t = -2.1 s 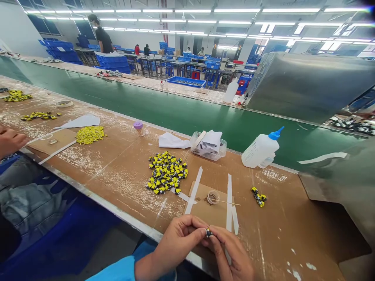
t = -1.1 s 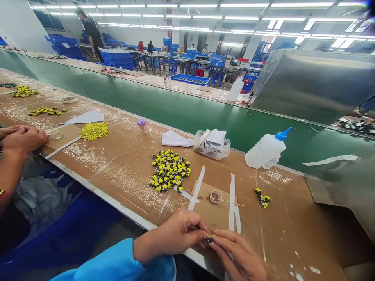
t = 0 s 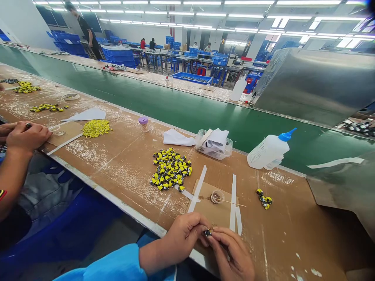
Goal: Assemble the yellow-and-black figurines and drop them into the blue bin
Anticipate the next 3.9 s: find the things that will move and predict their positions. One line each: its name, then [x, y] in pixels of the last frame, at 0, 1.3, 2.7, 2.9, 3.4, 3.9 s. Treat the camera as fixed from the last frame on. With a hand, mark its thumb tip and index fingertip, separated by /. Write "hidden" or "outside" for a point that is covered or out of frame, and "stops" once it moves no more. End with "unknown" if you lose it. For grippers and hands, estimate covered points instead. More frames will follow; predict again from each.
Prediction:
yellow-and-black figurine: [207, 233] [205, 229] [198, 215] [199, 215] [200, 216] [200, 218]
thin wooden glue stick: [233, 203] [233, 203] [233, 205] [233, 205] [240, 214] [223, 226]
left hand: [207, 228]/[210, 236] [203, 225]/[208, 231] [200, 209]/[199, 215] [200, 209]/[199, 216] stops
right hand: [213, 241]/[211, 238] [212, 239]/[208, 234] [240, 205]/[235, 204] [242, 205]/[236, 205] [253, 214]/[244, 216] [233, 231]/[224, 229]

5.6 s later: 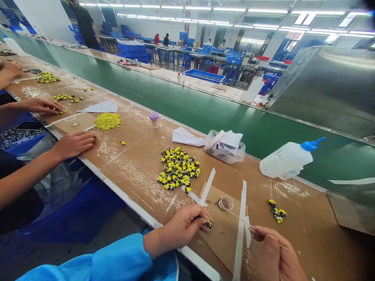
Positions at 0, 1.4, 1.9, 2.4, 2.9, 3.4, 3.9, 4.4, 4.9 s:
yellow-and-black figurine: [209, 225] [212, 234] stops
thin wooden glue stick: [253, 228] [235, 214] stops
left hand: [207, 220]/[210, 225] [213, 241]/[212, 230] [213, 241]/[213, 232] [213, 241]/[210, 233] [214, 243]/[212, 235] [213, 243]/[211, 238] [211, 242]/[211, 239] stops
right hand: [269, 237]/[256, 232] [217, 238]/[215, 235] [218, 238]/[214, 235] [218, 238]/[214, 236] [218, 241]/[214, 241] [217, 245]/[216, 242] stops

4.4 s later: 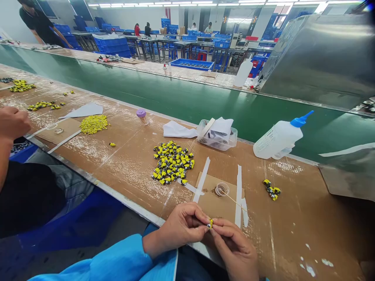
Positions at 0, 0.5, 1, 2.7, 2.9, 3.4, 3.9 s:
yellow-and-black figurine: [210, 224] [210, 223] [209, 222] [156, 143] [144, 130] stops
white wiping cloth: [178, 130] [178, 130] [178, 130] [178, 130] [178, 130] [176, 132] [162, 133]
left hand: [207, 230]/[208, 226] [207, 228]/[206, 227] [206, 228]/[206, 225] [154, 144]/[152, 144] [143, 130]/[142, 131] stops
right hand: [214, 234]/[213, 232] [214, 232]/[212, 231] [213, 233]/[214, 233] [164, 194]/[164, 188] [153, 147]/[153, 145] [163, 135]/[164, 137] [148, 130]/[153, 131]

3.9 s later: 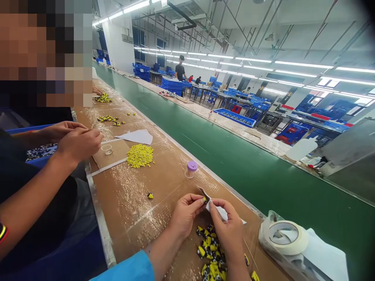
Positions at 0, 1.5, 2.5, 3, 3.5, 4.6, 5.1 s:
yellow-and-black figurine: [206, 200] [216, 212] [243, 266] [240, 270] outside [243, 271] [241, 273]
white wiping cloth: [221, 211] [222, 206] [232, 207] stops
left hand: [205, 200]/[202, 200] [216, 211]/[215, 210] [241, 271]/[246, 273] [242, 274]/[245, 269] outside/[244, 276] [244, 278]/[244, 272] outside/[240, 274]
right hand: [211, 205]/[212, 205] [232, 203]/[228, 198] [244, 280]/[241, 266] [244, 279]/[239, 268] outside outside/[243, 274] outside/[242, 275]

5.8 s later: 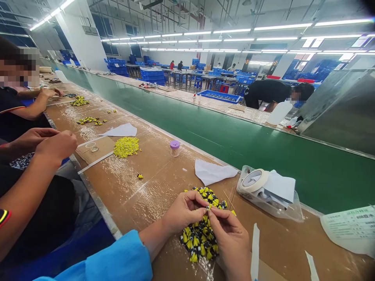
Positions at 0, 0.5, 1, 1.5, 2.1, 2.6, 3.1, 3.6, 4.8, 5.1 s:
yellow-and-black figurine: [209, 208] [199, 231] outside outside outside outside outside outside outside outside
left hand: [209, 212]/[207, 207] [200, 234]/[197, 227] outside outside outside outside outside outside outside outside
right hand: [210, 215]/[211, 213] [204, 239]/[201, 226] outside outside outside outside outside outside outside outside

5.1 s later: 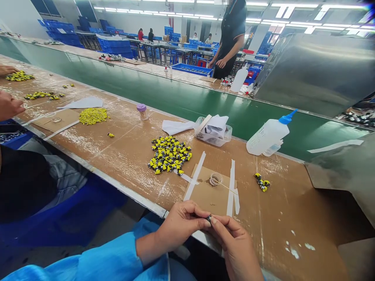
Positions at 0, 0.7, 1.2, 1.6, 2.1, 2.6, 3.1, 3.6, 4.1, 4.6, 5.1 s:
left hand: [213, 225]/[211, 219] [214, 225]/[210, 218] [213, 225]/[210, 218] [213, 224]/[210, 217] [214, 223]/[209, 217] [213, 223]/[210, 217] [214, 224]/[210, 220] [214, 224]/[210, 219] [211, 219]/[211, 219] stops

